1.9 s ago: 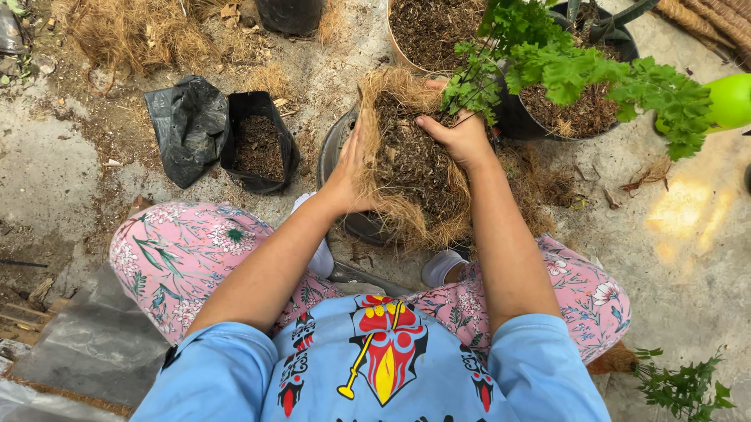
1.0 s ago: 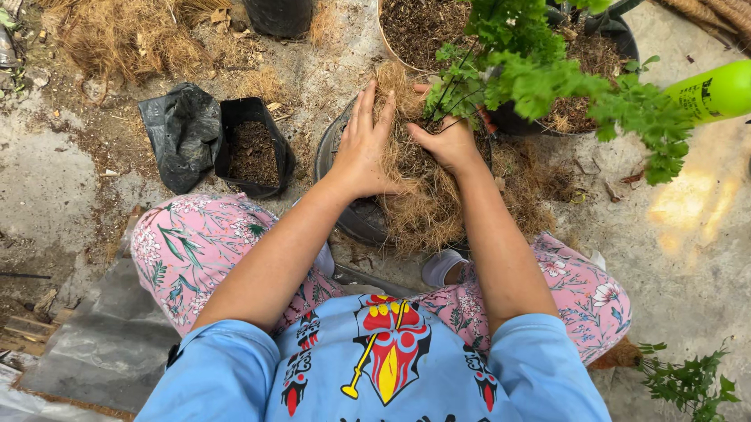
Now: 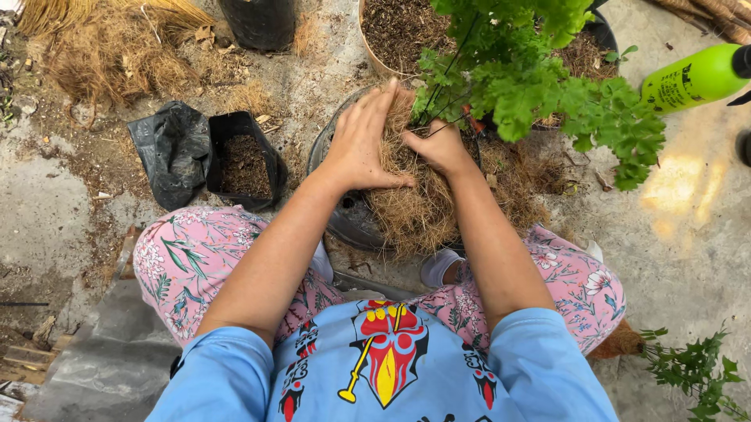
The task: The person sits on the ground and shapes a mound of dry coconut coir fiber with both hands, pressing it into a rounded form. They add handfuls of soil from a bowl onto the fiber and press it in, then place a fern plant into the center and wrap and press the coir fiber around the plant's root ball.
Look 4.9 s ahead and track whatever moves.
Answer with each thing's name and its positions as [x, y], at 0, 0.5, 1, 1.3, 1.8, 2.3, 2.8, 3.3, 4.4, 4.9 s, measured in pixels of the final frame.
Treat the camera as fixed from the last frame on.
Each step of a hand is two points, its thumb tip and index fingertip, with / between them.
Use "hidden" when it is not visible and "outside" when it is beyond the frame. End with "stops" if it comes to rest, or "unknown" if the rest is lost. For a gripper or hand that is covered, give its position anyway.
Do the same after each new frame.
fern with coconut coir root ball: [413, 166] [405, 175] [404, 174] [399, 176] [400, 177] [400, 176] [399, 170] [398, 165] [392, 161] [388, 163]
left hand: [411, 186]/[396, 88] [409, 179]/[410, 83] [404, 169]/[401, 83] [405, 168]/[407, 94] [414, 164]/[399, 124] [407, 151]/[401, 108] [412, 146]/[391, 96] [412, 140]/[391, 90] [410, 150]/[401, 101] [401, 165]/[398, 106]
right hand: [402, 135]/[408, 113] [398, 144]/[407, 127] [404, 149]/[417, 109] [399, 141]/[423, 105] [399, 148]/[417, 106] [422, 141]/[440, 103] [419, 243]/[436, 177] [395, 231]/[420, 180] [383, 207]/[436, 128] [384, 198]/[418, 122]

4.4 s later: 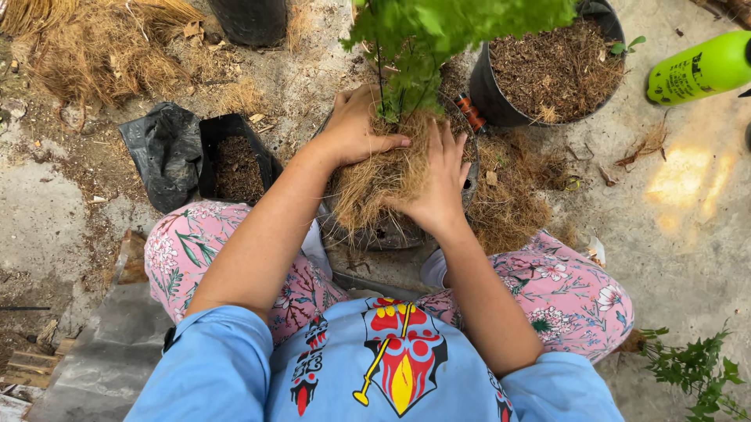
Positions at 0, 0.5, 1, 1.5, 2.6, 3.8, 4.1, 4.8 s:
left hand: [407, 147]/[398, 95] [399, 162]/[395, 101] [403, 154]/[392, 98] [416, 137]/[389, 76] [352, 222]/[323, 123] [412, 185]/[395, 82] [414, 179]/[393, 74] [408, 161]/[398, 100]
right hand: [381, 204]/[435, 124] [382, 195]/[416, 116] [385, 186]/[406, 109] [386, 171]/[387, 108] [390, 149]/[395, 81] [391, 146]/[403, 89] [391, 142]/[406, 87] [409, 133]/[429, 95]

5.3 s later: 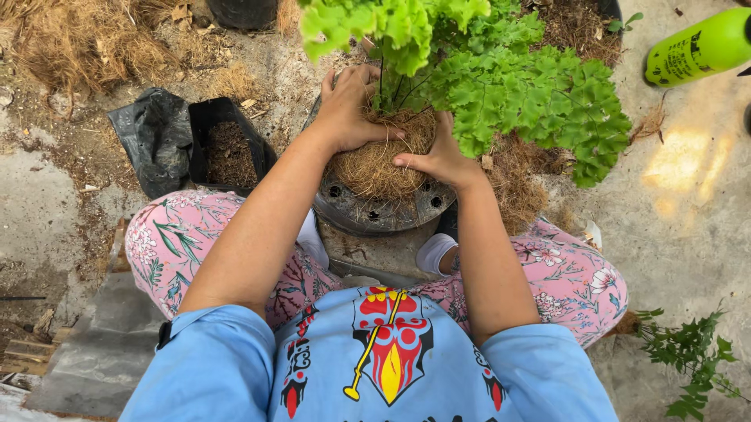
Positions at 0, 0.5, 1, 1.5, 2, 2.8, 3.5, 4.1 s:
fern with coconut coir root ball: [385, 143] [380, 156] [378, 160] [378, 152] [378, 151] [375, 150] [362, 159] [356, 162]
left hand: [401, 144]/[387, 83] [393, 146]/[390, 104] [395, 162]/[387, 131] [404, 128]/[381, 68] [403, 129]/[393, 84] [395, 120]/[375, 70] [368, 132]/[373, 119] [351, 148]/[357, 130]
right hand: [392, 164]/[439, 100] [368, 175]/[383, 125] [372, 168]/[385, 136] [397, 151]/[429, 86] [397, 136]/[407, 100] [443, 106]/[444, 86] [396, 121]/[390, 94] [487, 96]/[490, 96]

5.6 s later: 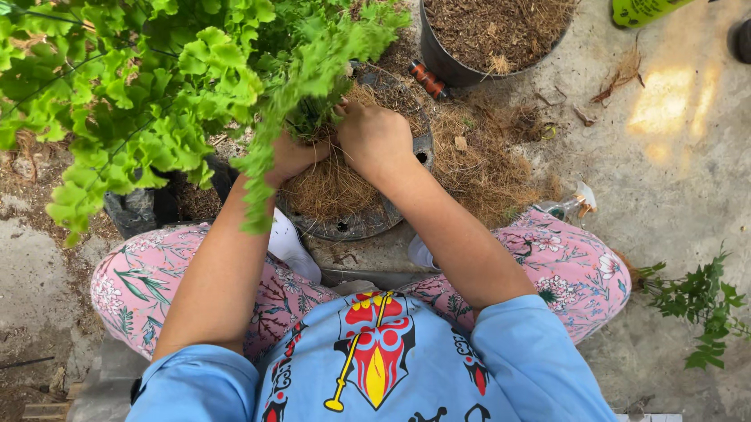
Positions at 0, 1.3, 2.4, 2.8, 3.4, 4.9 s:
fern with coconut coir root ball: [331, 158] [342, 147] [346, 147] [349, 146] [332, 130] [347, 145]
thin black thread: [337, 123] [342, 186] [327, 231] [318, 238] [316, 214] [372, 60]
left hand: [333, 145]/[317, 98] [346, 132]/[346, 113] [347, 121]/[344, 104] [346, 120]/[338, 102] [303, 84]/[311, 79] [345, 126]/[333, 89]
right hand: [349, 125]/[357, 127] [351, 205]/[343, 196] [339, 248]/[332, 250] [320, 252]/[315, 258] [318, 218]/[314, 226] [376, 17]/[378, 18]

